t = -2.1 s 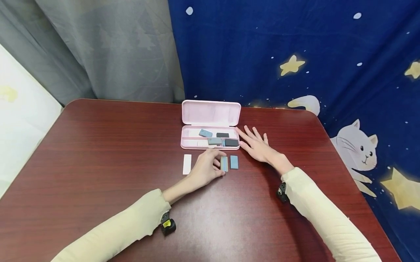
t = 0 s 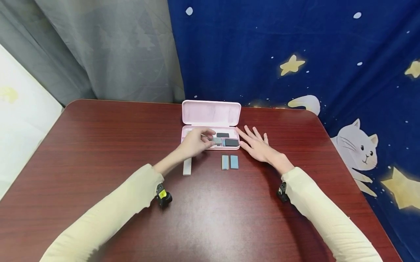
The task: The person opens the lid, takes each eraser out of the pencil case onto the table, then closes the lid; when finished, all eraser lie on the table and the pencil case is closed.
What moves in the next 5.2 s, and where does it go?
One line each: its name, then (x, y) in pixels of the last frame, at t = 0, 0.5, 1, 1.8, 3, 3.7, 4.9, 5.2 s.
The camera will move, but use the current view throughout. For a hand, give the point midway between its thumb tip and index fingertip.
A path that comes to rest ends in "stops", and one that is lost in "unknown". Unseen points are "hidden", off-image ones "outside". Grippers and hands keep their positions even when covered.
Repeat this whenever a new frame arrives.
grey eraser: (217, 141) (217, 141) (217, 141) (219, 142) (213, 139) (215, 142) (217, 162) (216, 162)
left hand: (210, 139) (210, 134) (213, 139) (214, 139) (210, 134) (209, 140) (211, 152) (211, 151)

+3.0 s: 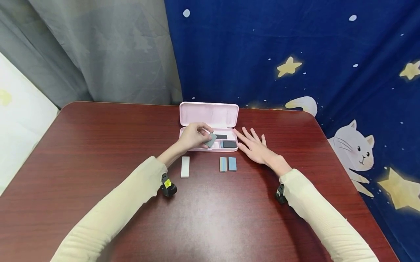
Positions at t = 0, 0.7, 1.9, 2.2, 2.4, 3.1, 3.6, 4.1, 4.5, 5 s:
grey eraser: (211, 140) (212, 144) (215, 164) stops
left hand: (208, 136) (207, 142) (209, 154) (209, 153) (207, 154) (203, 153) (193, 135) (201, 127) (203, 131) (203, 134)

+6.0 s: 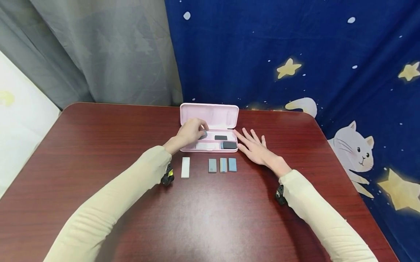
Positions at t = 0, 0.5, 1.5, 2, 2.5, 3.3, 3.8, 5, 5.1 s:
blue eraser: (203, 135) (201, 131) (202, 165) stops
left hand: (202, 132) (200, 126) (200, 159) (200, 157) (196, 151) (191, 151) (195, 146) (229, 141) (230, 143)

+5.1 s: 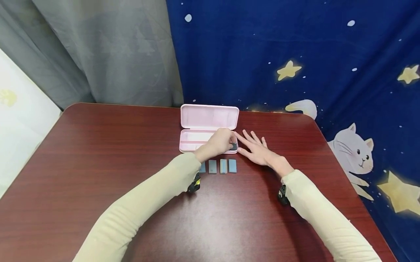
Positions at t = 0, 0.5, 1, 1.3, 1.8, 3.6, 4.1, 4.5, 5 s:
black eraser: (233, 147) (234, 146) (232, 145) (227, 142) (216, 150) (237, 190) stops
left hand: (230, 144) (230, 145) (230, 144) (226, 138) (213, 146) (234, 186) (230, 186) (228, 185) (222, 177)

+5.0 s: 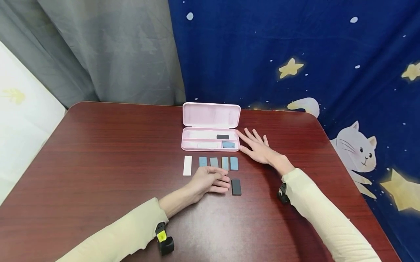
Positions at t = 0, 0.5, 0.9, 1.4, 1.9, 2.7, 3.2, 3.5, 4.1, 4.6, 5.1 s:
black eraser: (222, 137) (222, 137) (222, 137) (222, 137) (226, 136) (217, 127) (214, 132) (214, 137) (223, 171) (224, 185) (224, 186)
left hand: (223, 175) (219, 139) (221, 127) (222, 134) (223, 136) (214, 124) (210, 129) (209, 134) (219, 167) (221, 180) (221, 181)

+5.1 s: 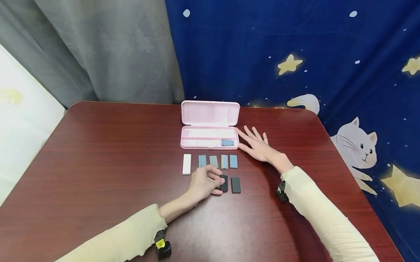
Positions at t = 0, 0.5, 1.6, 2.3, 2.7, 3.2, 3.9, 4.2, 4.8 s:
left hand: (220, 178) (221, 180) (215, 180) (216, 159) (225, 139) (229, 138) (226, 141) (227, 140) (233, 135)

